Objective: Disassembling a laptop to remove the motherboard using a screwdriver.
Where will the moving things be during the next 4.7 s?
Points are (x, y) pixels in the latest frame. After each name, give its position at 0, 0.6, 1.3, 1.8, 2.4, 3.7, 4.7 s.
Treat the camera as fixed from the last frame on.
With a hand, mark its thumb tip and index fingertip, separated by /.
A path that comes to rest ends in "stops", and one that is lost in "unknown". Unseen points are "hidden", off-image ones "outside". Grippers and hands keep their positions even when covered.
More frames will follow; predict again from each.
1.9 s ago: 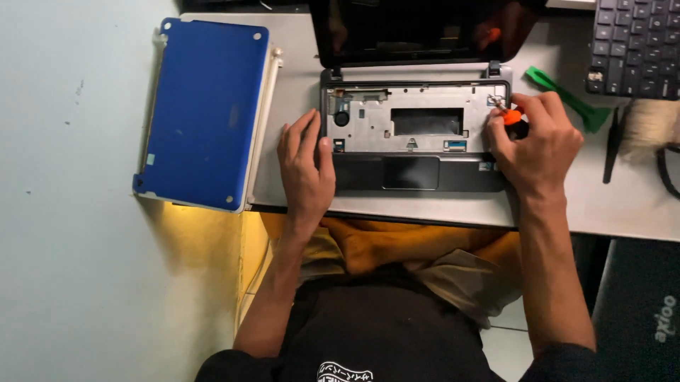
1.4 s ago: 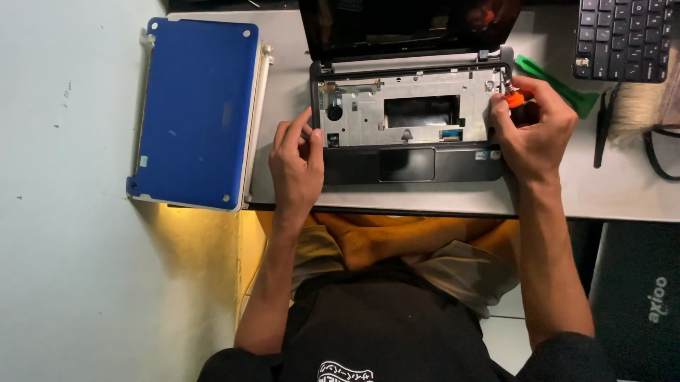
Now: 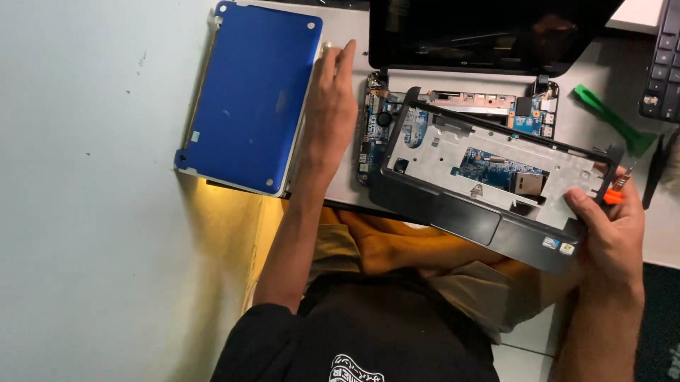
orange and black screwdriver: (613, 196) (608, 200) (603, 193) (599, 184) (592, 191) (608, 223) outside
laptop palmrest cover with touchpad: (491, 183) (481, 187) (476, 180) (473, 172) (462, 170) (473, 170) outside
left hand: (339, 79)/(349, 42) (357, 47)/(367, 44) (350, 58)/(360, 54) (425, 167)/(430, 162) (472, 189)/(480, 181) (483, 190)/(499, 173) (478, 166)/(483, 146)
right hand: (577, 195)/(594, 169) (573, 199)/(585, 170) (568, 189)/(582, 160) (562, 179)/(579, 151) (569, 183)/(574, 155) (600, 207)/(606, 183) outside

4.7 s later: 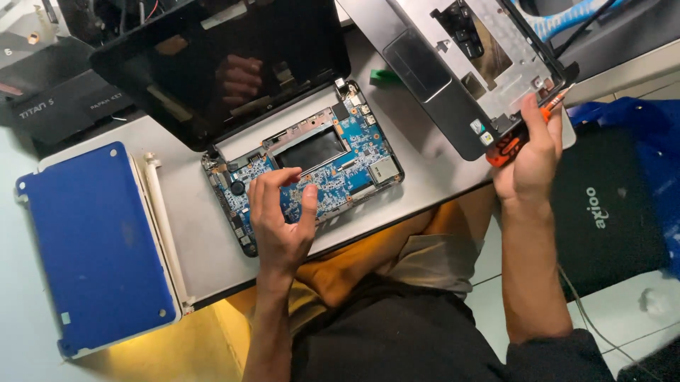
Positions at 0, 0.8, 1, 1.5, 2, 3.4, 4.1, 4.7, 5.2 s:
orange and black screwdriver: (526, 132) (518, 132) (487, 119) (457, 96) (460, 97) (421, 116) (332, 120) (277, 101) (254, 129)
laptop palmrest cover with touchpad: (467, 58) (450, 57) (426, 42) (408, 13) (409, 13) (396, 3) (418, 20) stops
open black laptop: (282, 119) (282, 119) (282, 119) (282, 119) (282, 119) (282, 119) (262, 119) (271, 125) (270, 113)
left hand: (311, 190)/(300, 174) (309, 199)/(266, 162) (308, 199)/(266, 162) (306, 198)/(264, 162) (305, 198)/(262, 162) (305, 195)/(262, 160) (234, 193)/(212, 169) (193, 206)/(183, 184) (193, 205)/(184, 189)
right hand: (531, 104)/(536, 79) (515, 111)/(531, 86) (490, 91)/(503, 80) (461, 61)/(471, 54) (444, 79)/(478, 41) (414, 82)/(414, 87) (340, 131)/(316, 89) (284, 103)/(264, 93) (263, 126)/(235, 114)

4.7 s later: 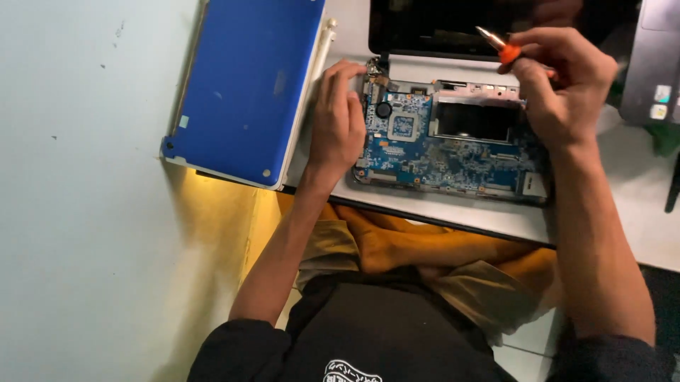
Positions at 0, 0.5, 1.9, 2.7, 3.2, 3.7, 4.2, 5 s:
orange and black screwdriver: (516, 56) (481, 66) (427, 79) (439, 64) (444, 49) (513, 103) (585, 159) (589, 176)
open black laptop: (467, 74) (475, 62) (475, 62) (475, 62) (475, 62) (461, 69) (473, 68) (487, 65)
left hand: (353, 96)/(365, 70) (358, 95)/(370, 74) (352, 93)/(366, 74) (366, 97)/(369, 71) (361, 96)/(369, 75) (400, 116)/(382, 79) (406, 113)/(390, 78) (503, 205)/(527, 117)
right hand: (518, 63)/(515, 39) (491, 70)/(484, 39) (408, 89)/(409, 67) (419, 73)/(422, 53) (423, 57)/(440, 48) (576, 45)/(558, 67) (588, 175)/(606, 151) (592, 199)/(608, 172)

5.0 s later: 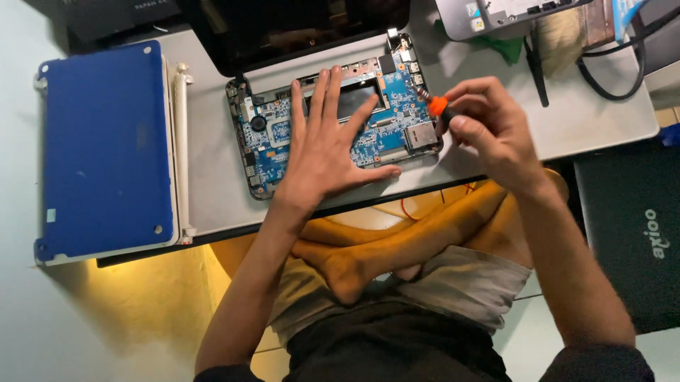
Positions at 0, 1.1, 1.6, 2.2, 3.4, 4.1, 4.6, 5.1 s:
orange and black screwdriver: (442, 110) (464, 106) (457, 107) hidden (431, 90) (425, 83) (421, 83) (419, 79)
open black laptop: (319, 62) (310, 73) stops
left hand: (400, 173)/(377, 89) (400, 168)/(406, 114) (397, 170)/(403, 115) (403, 181)/(387, 98) (402, 176)/(388, 100) (403, 183)/(387, 101) (403, 167)/(396, 94) (404, 170)/(397, 95)
right hand: (456, 129)/(453, 99) (447, 111)/(448, 103) (446, 108)/(450, 101) (417, 109)/(444, 100) (418, 95)/(436, 81) (408, 88)/(414, 74) (407, 86)/(427, 72) (409, 91)/(420, 63)

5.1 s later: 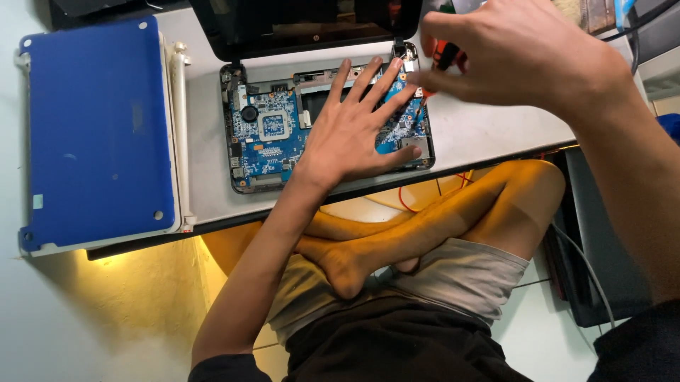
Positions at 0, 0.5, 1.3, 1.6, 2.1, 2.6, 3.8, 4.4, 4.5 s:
orange and black screwdriver: (442, 62) (459, 56) (500, 28) (429, 94) (420, 117) (415, 121) (505, 89) (506, 98) (490, 98)
left hand: (424, 154)/(415, 80) (415, 120)/(411, 88) (392, 91)/(389, 89) (377, 79)/(374, 70) (361, 56)/(355, 51) unknown
right hand: (432, 74)/(443, 45) (454, 64)/(456, 38) (471, 31)/(498, 6) (421, 100)/(424, 82) (415, 116)/(416, 102) (409, 124)/(413, 107) (502, 80)/(495, 65) (507, 76)/(494, 91) (467, 117)/(460, 101)

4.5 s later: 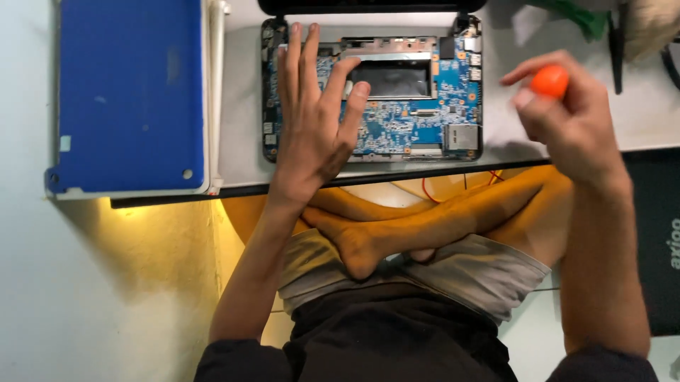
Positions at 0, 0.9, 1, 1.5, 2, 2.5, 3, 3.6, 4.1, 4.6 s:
orange and black screwdriver: (548, 85) (513, 121) (514, 121) (532, 98) (539, 103) (549, 88) (545, 53) (542, 81) (565, 76) (557, 82)
blue motherboard: (377, 119) (395, 113) (395, 112) (393, 110) (393, 114) (397, 109) (388, 95) (395, 114) (401, 109) (404, 109)
left hand: (364, 90)/(362, 64) (419, 160)/(389, 92) (420, 161)/(387, 92) (418, 147)/(381, 89) (416, 141)/(377, 81) (407, 135)/(372, 81) (426, 186)/(429, 151) (428, 192)/(420, 145) (425, 192)/(420, 140) (423, 186)/(417, 140)
right hand: (517, 103)/(512, 84) (494, 143)/(493, 111) (496, 142)/(496, 108) (499, 99)/(496, 102) (500, 109)/(501, 101) (504, 97)/(511, 92) (506, 64)/(513, 57) (503, 93)/(508, 85) (514, 82)/(521, 73) (514, 88)/(520, 75)

